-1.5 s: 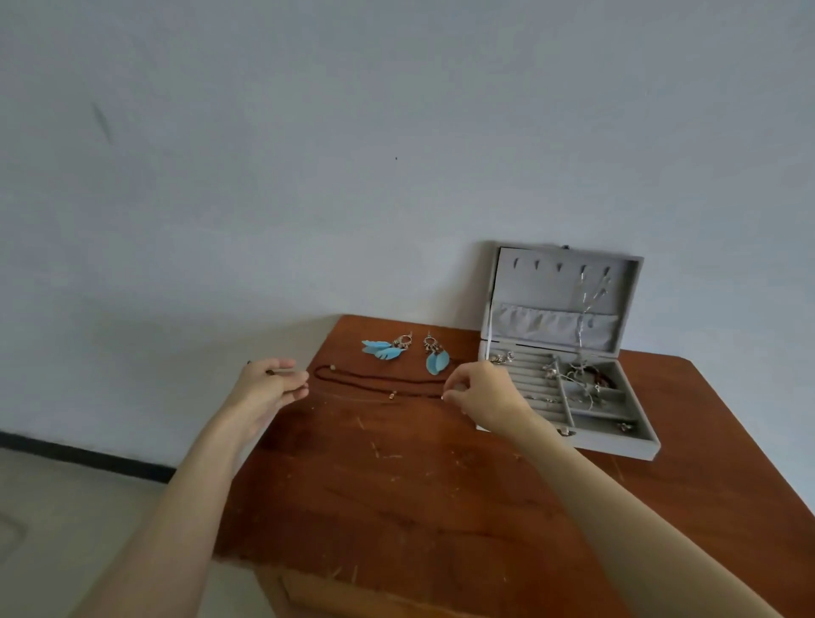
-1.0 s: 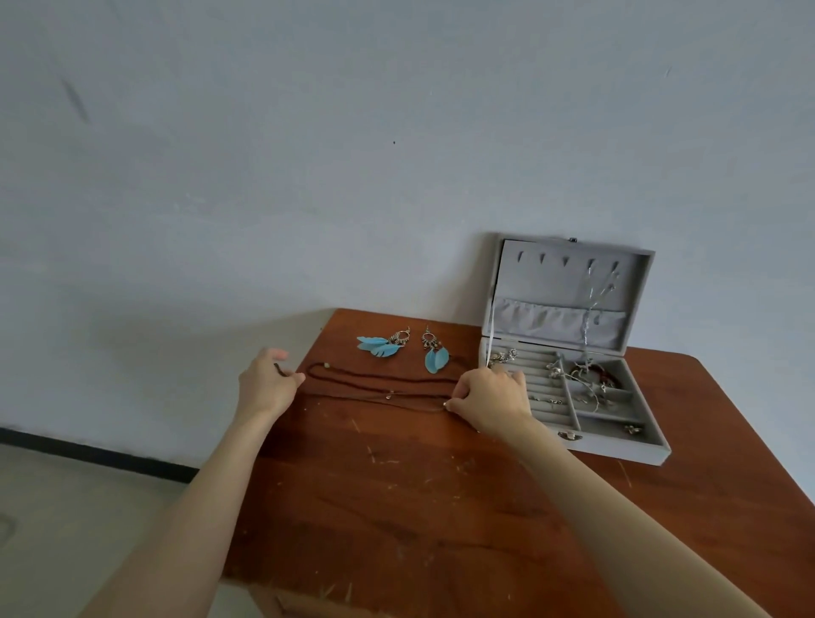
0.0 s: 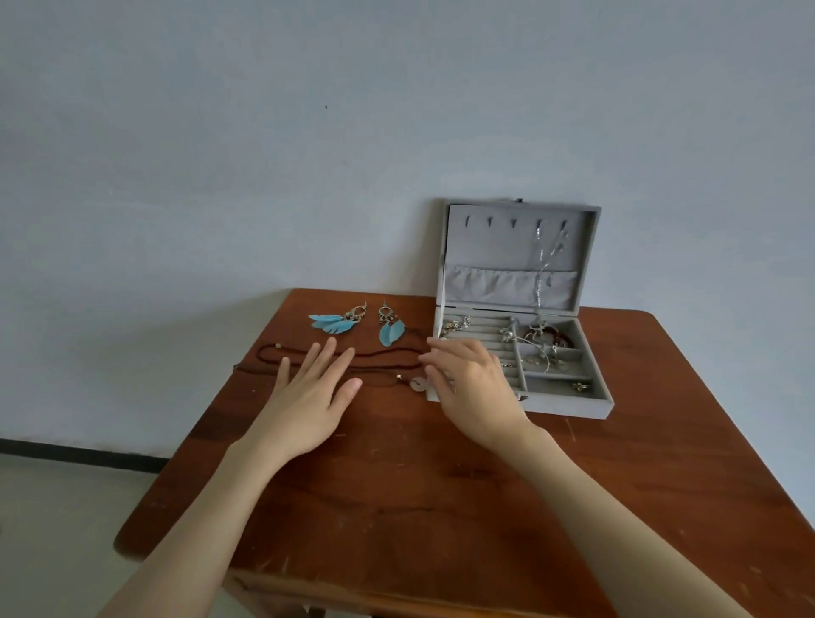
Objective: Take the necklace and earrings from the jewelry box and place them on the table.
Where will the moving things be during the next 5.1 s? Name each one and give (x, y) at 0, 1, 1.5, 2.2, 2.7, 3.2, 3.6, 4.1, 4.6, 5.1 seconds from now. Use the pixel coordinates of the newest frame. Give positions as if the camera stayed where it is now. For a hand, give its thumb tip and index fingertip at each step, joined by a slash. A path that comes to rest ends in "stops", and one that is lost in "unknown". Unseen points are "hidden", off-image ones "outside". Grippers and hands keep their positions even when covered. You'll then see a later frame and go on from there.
silver necklace with pale oval pendant: (539, 274) (540, 282) (534, 283) (535, 290) (521, 314) (521, 294) (522, 277) (514, 277) (492, 254) (400, 318)
silver necklace with crescent pendant: (554, 255) (562, 245) (564, 269) stops
left hand: (357, 375)/(353, 340) (543, 240)/(535, 260) (534, 252)/(539, 253) (535, 283)/(539, 289) (526, 290)/(529, 292) (528, 294)/(530, 299) (528, 277)/(528, 281) (517, 267)/(521, 273) (466, 286)/(470, 280) (362, 360)/(375, 359)
right hand: (429, 366)/(418, 358) (556, 250)/(551, 259) (559, 238)/(547, 258) (538, 240)/(520, 265) (542, 312)/(521, 313) (539, 240)/(535, 248) (540, 225)/(544, 224) (543, 222)/(550, 219) (549, 188)/(552, 200) (451, 250)/(445, 256)

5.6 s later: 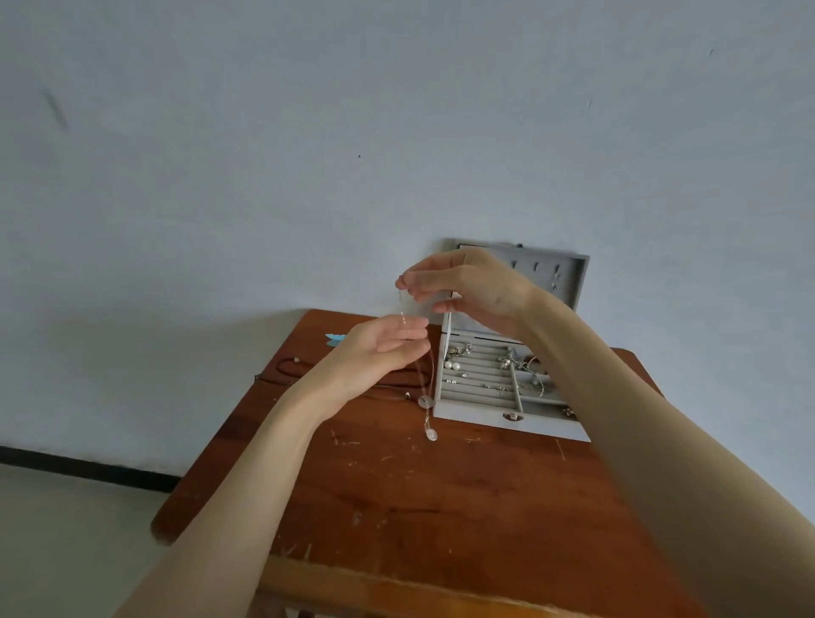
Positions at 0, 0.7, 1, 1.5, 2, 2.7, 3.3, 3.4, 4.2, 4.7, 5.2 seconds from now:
silver necklace with pale oval pendant: (415, 357) (370, 367) (337, 390) (336, 406) stops
silver necklace with crescent pendant: (555, 280) (555, 280) (555, 280) (555, 280) (555, 280) (564, 310) (569, 296) (568, 293) (564, 298) (560, 291) (560, 283)
left hand: (430, 340)/(432, 317) (343, 286)/(362, 295) (255, 357)/(270, 361) (269, 384)/(264, 380) (402, 348)/(404, 335) (533, 323)/(538, 321) (547, 297)/(551, 303) (549, 294)/(555, 300) (542, 315)/(549, 321) (529, 297)/(540, 299) (536, 295)/(545, 297)
right hand: (401, 279)/(396, 287) (378, 393)/(370, 423) (394, 397)/(389, 404) (400, 398)/(402, 396) (466, 359)/(466, 359) (565, 297)/(553, 309) (556, 273)/(565, 278) (558, 272)/(560, 277) (557, 280)/(568, 286) (563, 273)/(569, 277) (569, 270)/(570, 271)

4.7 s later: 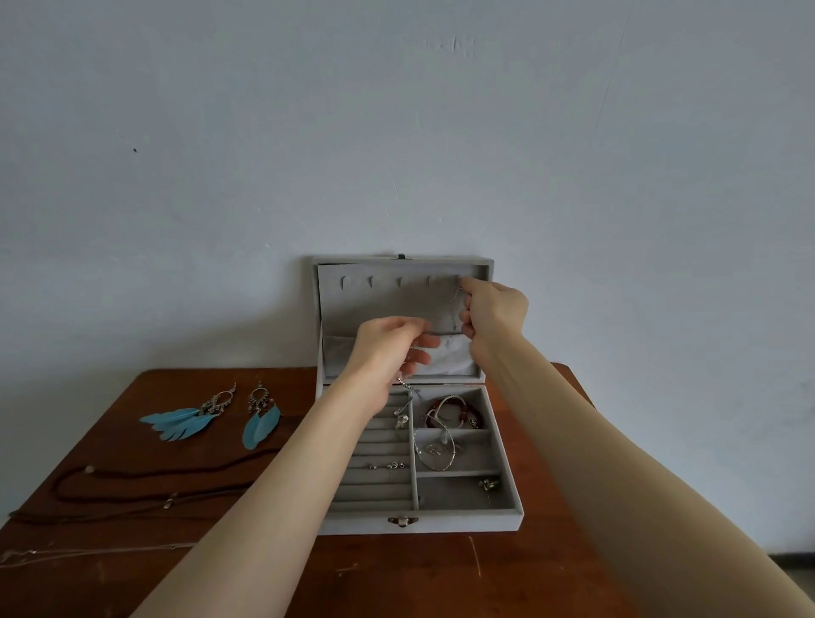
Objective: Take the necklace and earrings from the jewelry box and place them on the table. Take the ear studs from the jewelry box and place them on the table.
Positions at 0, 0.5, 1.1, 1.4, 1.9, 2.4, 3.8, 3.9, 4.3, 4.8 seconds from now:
silver necklace with crescent pendant: (441, 329) (442, 316) (395, 337) (379, 348) (318, 449) (146, 549) (159, 562) (138, 581) stops
left hand: (420, 326)/(433, 328) (428, 322)/(439, 324) (415, 363)/(419, 358) (370, 358)/(384, 368) (246, 340)/(264, 339) (9, 522)/(21, 519) (55, 608)/(74, 558) (62, 609)/(76, 559) (224, 529)/(243, 490) (340, 403)/(347, 381)
right hand: (463, 285)/(468, 292) (469, 281)/(468, 284) (401, 293)/(394, 302) (378, 317)/(366, 326) (326, 491)/(283, 547) (203, 605)/(198, 607) outside/(181, 601) outside/(177, 602) (326, 535)/(302, 525) (379, 396)/(371, 386)

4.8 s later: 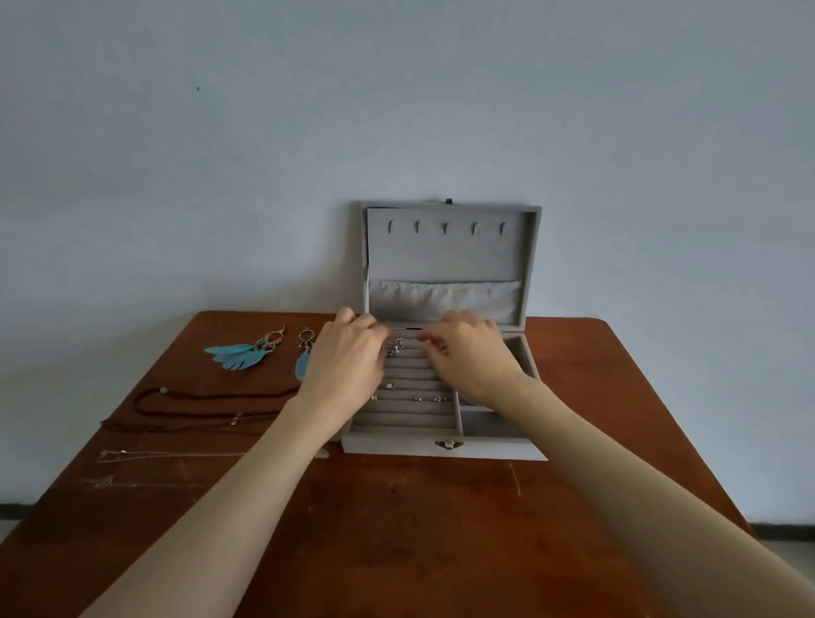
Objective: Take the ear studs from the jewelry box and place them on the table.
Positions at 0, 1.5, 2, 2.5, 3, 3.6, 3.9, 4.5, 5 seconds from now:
silver teardrop earring: (393, 348) (500, 351) (575, 372) (573, 368) stops
silver teardrop earring: (401, 344) (569, 336) (606, 374) (596, 371) (585, 367) stops
round dark gold earring: (374, 357) (374, 357) (374, 357) (374, 357) (374, 357) (374, 357) (376, 362) (379, 339) (413, 339)
round dark gold earring: (382, 353) (382, 353) (382, 353) (382, 353) (382, 353) (382, 353) (384, 360) (397, 356) (445, 342)
left hand: (386, 342)/(392, 323) (511, 335)/(510, 335) (573, 364)/(583, 368) (572, 343)/(573, 349) (537, 322)/(549, 316) (372, 337)/(384, 327) (379, 341)/(384, 334) (378, 326)/(382, 328) (417, 323)/(421, 327)
right hand: (424, 337)/(415, 328) (570, 332)/(553, 325) (605, 367)/(597, 363) (595, 359)/(587, 369) (567, 336)/(559, 351) (402, 346)/(392, 343) (387, 354)/(375, 344) (391, 352)/(391, 347) (449, 336)/(429, 324)

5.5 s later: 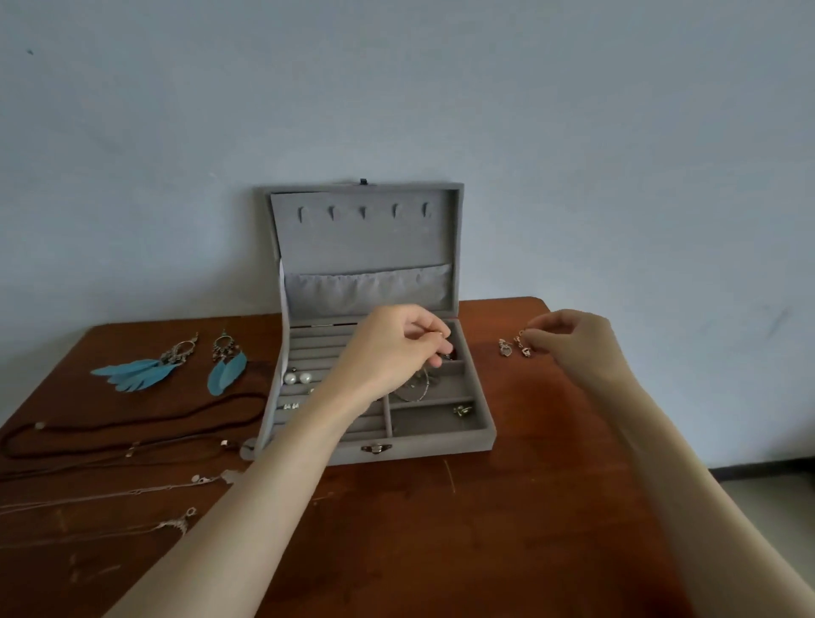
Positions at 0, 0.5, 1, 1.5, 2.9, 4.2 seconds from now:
round dark gold earring: (448, 347) (534, 350) (546, 339) (545, 338) (536, 340) (536, 340)
round dark gold earring: (520, 339) (543, 342) (551, 345) (552, 339) stops
white pearl ear stud: (290, 378) (290, 378) (290, 378) (290, 378) (287, 382) (474, 337)
white pearl ear stud: (306, 377) (306, 377) (306, 377) (306, 377) (298, 381) (484, 340)
left hand: (439, 332)/(453, 335) (518, 349)/(537, 352) (541, 330)/(553, 328) (537, 321)/(544, 322) (299, 371)/(298, 359) (475, 324)/(474, 319)
right hand: (523, 334)/(521, 331) (541, 350)/(535, 343) (549, 341)/(551, 341) (551, 329)/(547, 333) (297, 367)/(298, 362) (482, 332)/(486, 331)

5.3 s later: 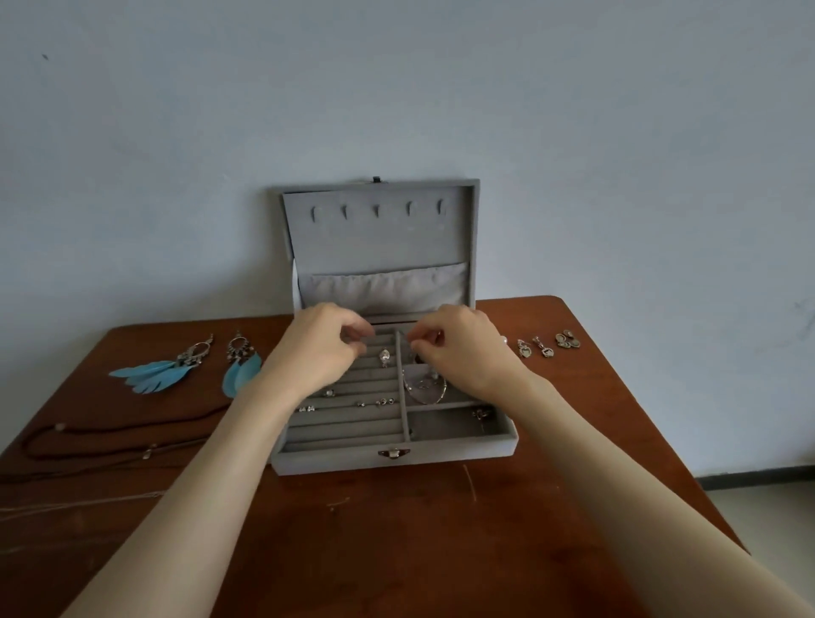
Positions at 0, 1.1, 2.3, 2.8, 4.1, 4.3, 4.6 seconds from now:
ornate silver ear stud: (385, 357) (359, 335) (388, 338) (407, 342) (511, 363) stops
small gold and silver ear stud: (483, 414) (483, 414) (483, 414) (480, 415) (520, 365) (511, 362) (509, 366)
left hand: (367, 341)/(378, 324) (357, 329)/(366, 329) (390, 329)/(400, 326) (408, 344)/(432, 329) (512, 345)/(522, 347) (498, 335)/(507, 336) (494, 335)/(513, 331)
right hand: (414, 334)/(403, 334) (368, 346)/(367, 335) (438, 351)/(449, 357) (484, 401)/(476, 406) (528, 362)/(542, 377) (513, 352)/(527, 372) (511, 352)/(504, 359)

